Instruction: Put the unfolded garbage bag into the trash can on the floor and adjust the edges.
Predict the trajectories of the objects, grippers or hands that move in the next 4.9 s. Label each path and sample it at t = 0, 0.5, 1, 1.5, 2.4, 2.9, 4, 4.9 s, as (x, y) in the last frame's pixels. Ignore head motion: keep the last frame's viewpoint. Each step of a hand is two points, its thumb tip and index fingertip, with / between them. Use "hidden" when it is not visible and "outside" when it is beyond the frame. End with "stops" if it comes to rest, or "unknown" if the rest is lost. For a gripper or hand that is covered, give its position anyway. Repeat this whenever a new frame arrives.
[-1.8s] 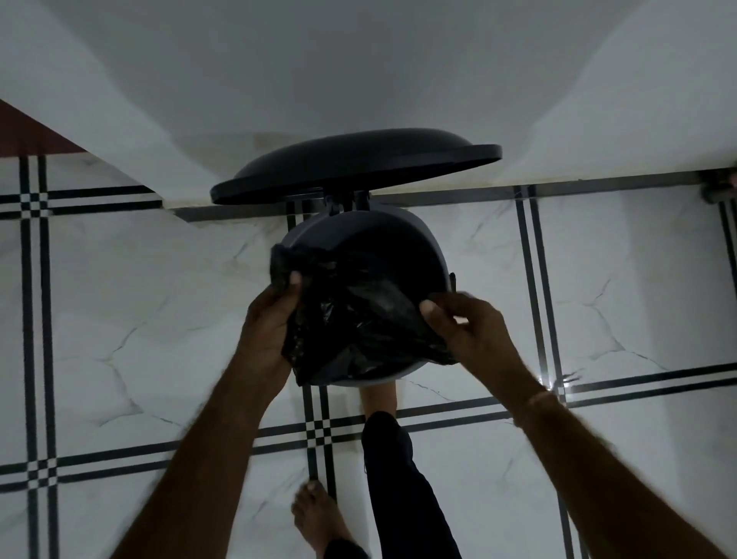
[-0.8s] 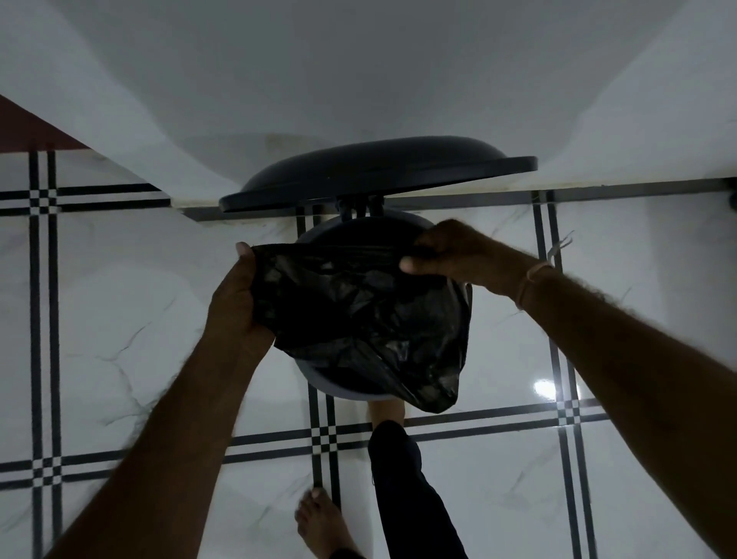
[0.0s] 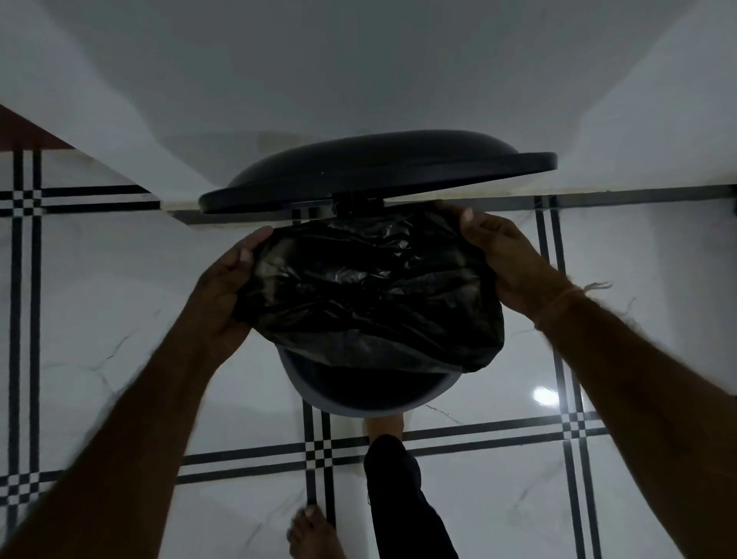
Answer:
black plastic garbage bag: (374, 290) (372, 297) (372, 297) (375, 310) stops
left hand: (249, 253)/(274, 238) (279, 284)/(296, 276) (271, 344)/(289, 337) (290, 376)/(309, 380) (315, 380)/(311, 383) (287, 353)/(305, 354) (269, 273)/(286, 280) (297, 232)/(306, 245)
right hand: (463, 217)/(436, 212) (458, 225)/(435, 270) (477, 311)/(473, 305) (488, 348)/(470, 361) (461, 381)/(444, 382) (488, 326)/(461, 328) (464, 257)/(454, 272) (436, 212)/(427, 233)

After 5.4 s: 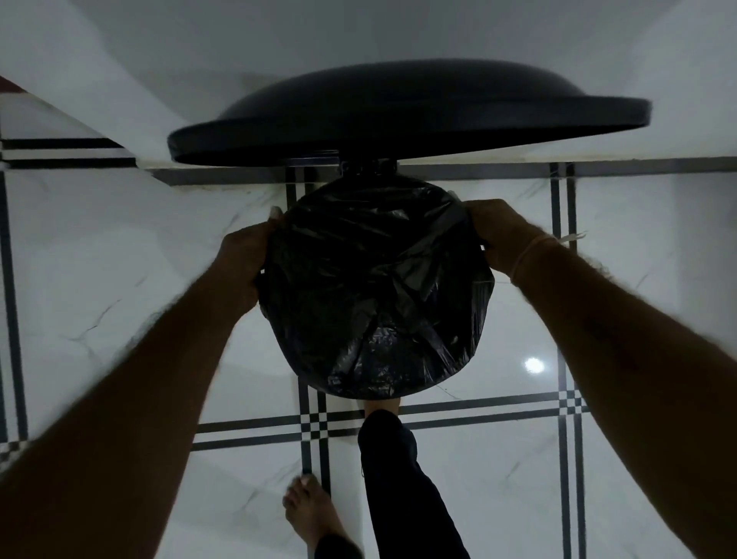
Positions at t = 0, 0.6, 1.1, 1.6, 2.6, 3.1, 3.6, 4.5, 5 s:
black plastic garbage bag: (375, 286) (380, 282) (352, 293) (372, 286) (379, 289) (371, 287) (372, 286) (377, 285) (377, 281)
left hand: (282, 211)/(301, 226) (260, 300)/(293, 295) (260, 301)/(295, 309) (260, 301)/(289, 336) (283, 209)/(290, 233) (289, 217)/(305, 225) (290, 244)/(300, 252) (269, 318)/(289, 314) (275, 333)/(304, 327)
right hand: (451, 201)/(446, 220) (324, 291)/(337, 257) unknown

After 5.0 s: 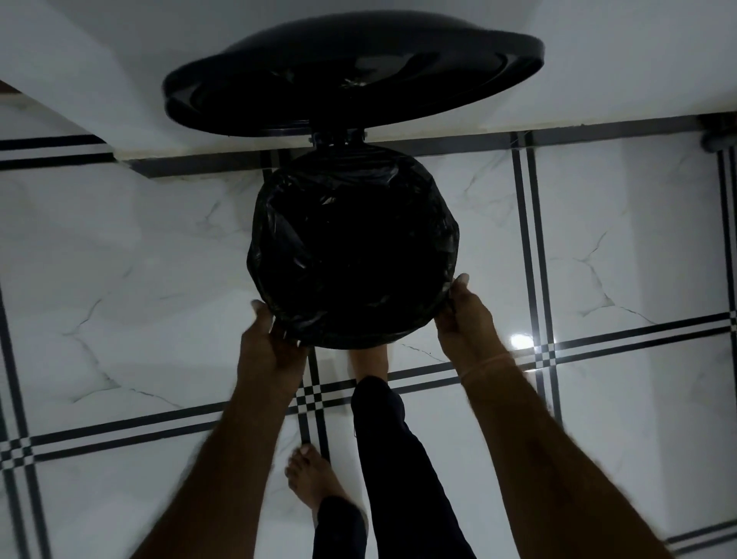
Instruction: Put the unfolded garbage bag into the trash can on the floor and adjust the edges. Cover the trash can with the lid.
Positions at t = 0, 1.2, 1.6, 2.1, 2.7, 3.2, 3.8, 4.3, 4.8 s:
round black trash can lid: (354, 75) (354, 75) (354, 75) (354, 75) (354, 75) (354, 75) (354, 75) (354, 198) (350, 256)
left hand: (263, 298)/(290, 291) (268, 307)/(293, 305) (251, 288)/(281, 287) (236, 257)/(240, 257) (289, 156)/(292, 178) (291, 146)/(286, 170) (213, 175)/(234, 176) (252, 236)/(227, 199) (325, 316)/(257, 276)
right hand: (453, 278)/(433, 277) (445, 294)/(410, 291) (448, 274)/(424, 276) (465, 211)/(462, 221) (403, 138)/(394, 162) (390, 140)/(400, 163) (491, 128)/(462, 131) (472, 167)/(466, 156) (395, 289)/(431, 226)

